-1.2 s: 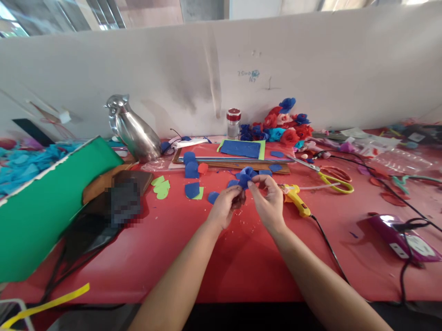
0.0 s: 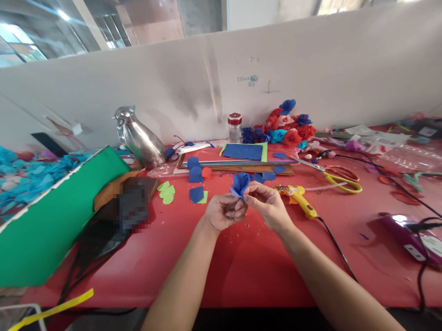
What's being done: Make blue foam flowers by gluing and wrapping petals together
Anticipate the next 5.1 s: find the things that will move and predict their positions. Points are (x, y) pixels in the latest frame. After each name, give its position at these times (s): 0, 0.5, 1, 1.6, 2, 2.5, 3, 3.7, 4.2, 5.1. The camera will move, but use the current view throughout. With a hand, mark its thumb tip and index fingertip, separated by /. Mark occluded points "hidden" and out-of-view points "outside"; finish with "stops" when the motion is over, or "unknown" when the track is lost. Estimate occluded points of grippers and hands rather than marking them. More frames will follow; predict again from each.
left hand: (240, 197)/(236, 210) (243, 194)/(239, 193) (246, 191)/(242, 188) (244, 190)/(241, 191) (246, 190)/(243, 192) (243, 188)/(241, 191) (242, 188)/(240, 189) (246, 192)/(245, 190) stops
right hand: (243, 198)/(245, 197) (246, 191)/(247, 192) (245, 189)/(246, 190) (244, 191)/(245, 189) (245, 191)/(245, 189) (243, 194)/(240, 190) (246, 196)/(242, 194) (251, 188)/(252, 195) (249, 192)/(247, 196) (251, 188)/(251, 192)

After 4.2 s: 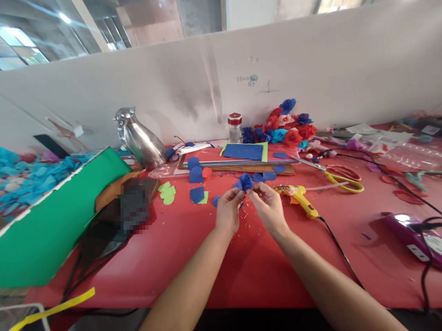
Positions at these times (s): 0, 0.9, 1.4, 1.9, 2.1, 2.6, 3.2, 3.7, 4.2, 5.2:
blue foam flower: (245, 183) (247, 183) (246, 184) (247, 184) (249, 185) (246, 185) (256, 191) (250, 186) (246, 180) (244, 181)
left hand: (247, 191)/(243, 195) (247, 191)/(245, 193) (248, 191)/(244, 195) (248, 191)/(244, 197) (250, 191)/(246, 196) (246, 189)/(244, 193) (254, 196)/(252, 198) (248, 191)/(247, 189) (246, 191)/(242, 191) (248, 192)/(246, 192)
right hand: (249, 192)/(248, 196) (252, 188)/(251, 192) (256, 185)/(255, 190) (256, 183)/(256, 189) (257, 182)/(256, 189) (255, 188)/(256, 196) (257, 183)/(257, 190) (255, 187)/(253, 184) (242, 194)/(238, 194) (242, 196)/(236, 195)

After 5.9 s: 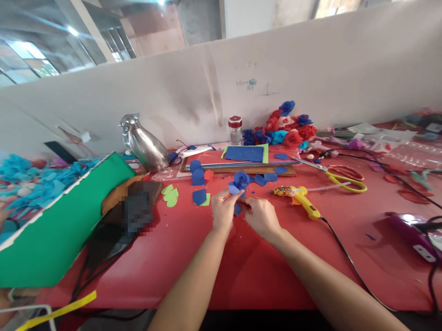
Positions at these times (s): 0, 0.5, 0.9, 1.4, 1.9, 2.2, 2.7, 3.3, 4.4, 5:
blue foam flower: (240, 182) (230, 176) (225, 175) (224, 174) (222, 173) (224, 176) (223, 178) (218, 179) (218, 178) (224, 181)
blue foam petal: hidden hidden (257, 182) (257, 182) (258, 180) (249, 181) (237, 191) stops
left hand: (244, 190)/(241, 197) (237, 185)/(236, 186) (233, 184)/(231, 187) (231, 182)/(228, 186) (228, 182)/(225, 186) (230, 181)/(227, 188) (241, 190)/(235, 188) (235, 187)/(228, 186) (236, 186)/(231, 186) (244, 193)/(237, 189)
right hand: (242, 205)/(235, 203) (249, 201)/(251, 208) (302, 200)/(305, 196) (316, 204)/(318, 199) (256, 173)/(258, 169) (250, 179)/(250, 179) (238, 196)/(241, 192) (244, 192)/(240, 192) (239, 198)/(240, 199) (245, 191)/(245, 194)

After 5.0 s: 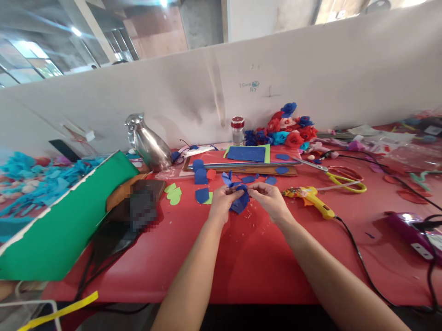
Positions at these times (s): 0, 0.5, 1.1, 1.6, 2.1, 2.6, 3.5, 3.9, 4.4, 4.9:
blue foam flower: (227, 179) (228, 179) (228, 179) (226, 180) (222, 185) (228, 180) (217, 179) (219, 186) (221, 195) (201, 182)
blue foam petal: (240, 190) (240, 190) (241, 190) (246, 190) (243, 192) (239, 187) (240, 204) (240, 204) (237, 205) (237, 200)
left hand: (247, 191)/(240, 187) (247, 192)/(241, 188) (247, 190)/(242, 188) (243, 188)/(238, 190) (243, 190)/(239, 188) (246, 189)/(242, 187) (222, 182)/(222, 182) unknown
right hand: (248, 189)/(247, 192) (248, 190)/(247, 193) (250, 190)/(248, 192) (254, 188)/(252, 190) (248, 192)/(246, 183) (242, 196)/(241, 192) (292, 218)/(292, 221) (265, 231)/(261, 233) (242, 204)/(237, 202) (244, 207)/(237, 208)

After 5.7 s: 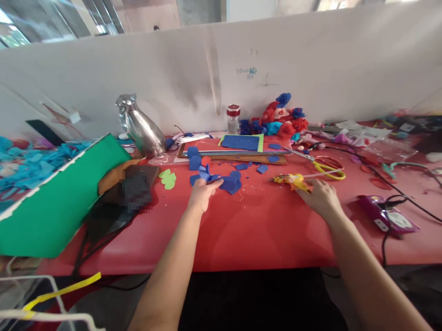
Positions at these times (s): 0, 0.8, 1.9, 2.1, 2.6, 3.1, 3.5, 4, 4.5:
blue foam flower: (204, 174) (233, 177) (243, 184) (244, 184) (244, 185) stops
yellow hot glue gun: (298, 183) (298, 179) (282, 209) (281, 208) (276, 210) (277, 208) (278, 206) (280, 204) (280, 201)
blue foam petal: (232, 187) (232, 187) (236, 208) (237, 207) (238, 206) (241, 204) stops
left hand: (227, 180)/(223, 182) (239, 188)/(237, 186) (242, 198)/(236, 199) (243, 199)/(237, 199) (243, 197)/(237, 199) (243, 202)/(242, 196) (243, 202)/(241, 198) (243, 202)/(239, 200) (242, 202)/(234, 199)
right hand: (294, 188)/(297, 183) (286, 192)/(291, 183) (276, 218)/(278, 222) (273, 217)/(278, 223) (271, 217)/(285, 230) (271, 216)/(286, 229) (272, 214)/(287, 227) (274, 211)/(289, 225) (273, 209)/(290, 222)

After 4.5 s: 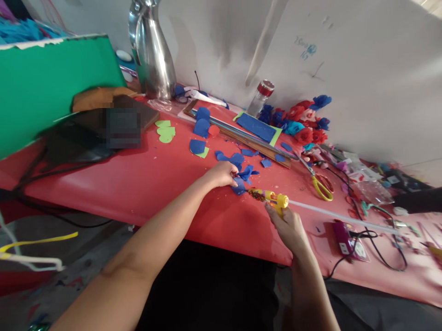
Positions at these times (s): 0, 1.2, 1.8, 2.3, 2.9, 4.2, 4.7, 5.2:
blue foam flower: (247, 174) (247, 173) (241, 164) (239, 159) (243, 144) (248, 149) stops
yellow hot glue gun: (276, 200) (294, 193) (293, 187) stops
blue foam petal: (239, 187) (239, 188) (241, 179) (242, 167) (267, 150) (267, 149) (263, 151) (260, 152)
left hand: (236, 187)/(230, 181) (235, 187)/(233, 182) (239, 174)/(241, 169) (236, 167)/(235, 161) (247, 155)/(242, 163) (245, 161)/(238, 167) (245, 161)/(242, 165) (245, 159)/(244, 161)
right hand: (267, 204)/(275, 221) (285, 194)/(280, 205) (252, 172)/(247, 168) (247, 167)/(241, 166) (276, 148)/(267, 153) (271, 148)/(255, 154) (268, 150)/(257, 155) (256, 154)/(253, 155)

